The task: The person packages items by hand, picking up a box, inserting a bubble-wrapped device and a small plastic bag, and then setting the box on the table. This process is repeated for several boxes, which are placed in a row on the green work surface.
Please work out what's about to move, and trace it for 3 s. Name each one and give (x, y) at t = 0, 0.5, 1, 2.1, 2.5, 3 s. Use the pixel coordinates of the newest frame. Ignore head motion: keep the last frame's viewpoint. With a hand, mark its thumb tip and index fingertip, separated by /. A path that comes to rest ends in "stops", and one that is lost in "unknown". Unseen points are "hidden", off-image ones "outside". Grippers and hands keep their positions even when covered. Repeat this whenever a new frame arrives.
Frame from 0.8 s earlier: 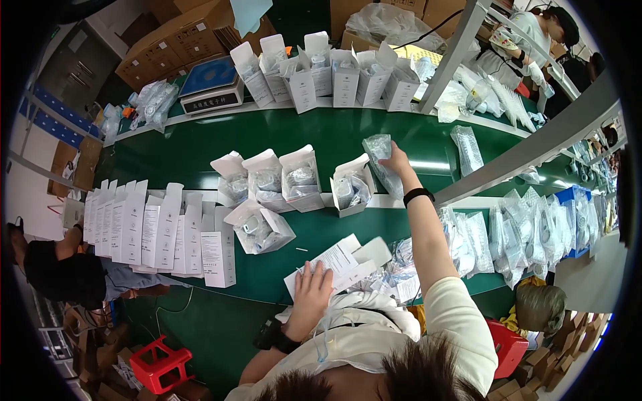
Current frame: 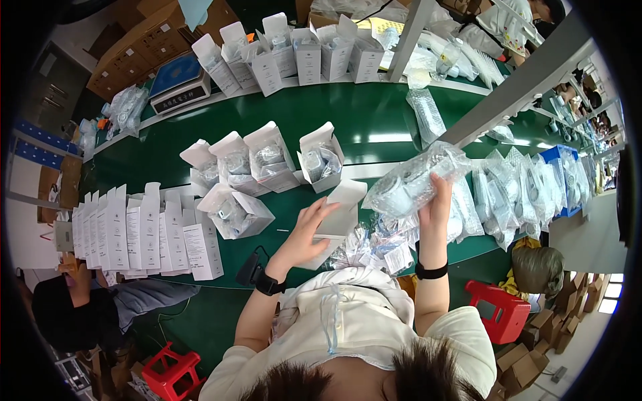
white cardboard box: (331, 226) (333, 209) (319, 219) (308, 220) (313, 216) (307, 223)
bubble-wrapped device: (416, 180) (358, 204) (321, 221) (310, 223) (314, 220) (305, 225)
bubble-wrapped device: (426, 117) (426, 117) (426, 117) (426, 117) (426, 117) (374, 129)
left hand: (334, 244)/(332, 210) (347, 235)/(323, 216) (327, 239)/(301, 225) (301, 221)/(298, 215) (301, 224)/(297, 222) (298, 230)/(295, 228)
right hand: (427, 176)/(435, 155) (356, 214)/(369, 193) (335, 240)/(325, 227) (324, 234)/(318, 228) (346, 200)/(348, 186) (349, 153)/(355, 130)

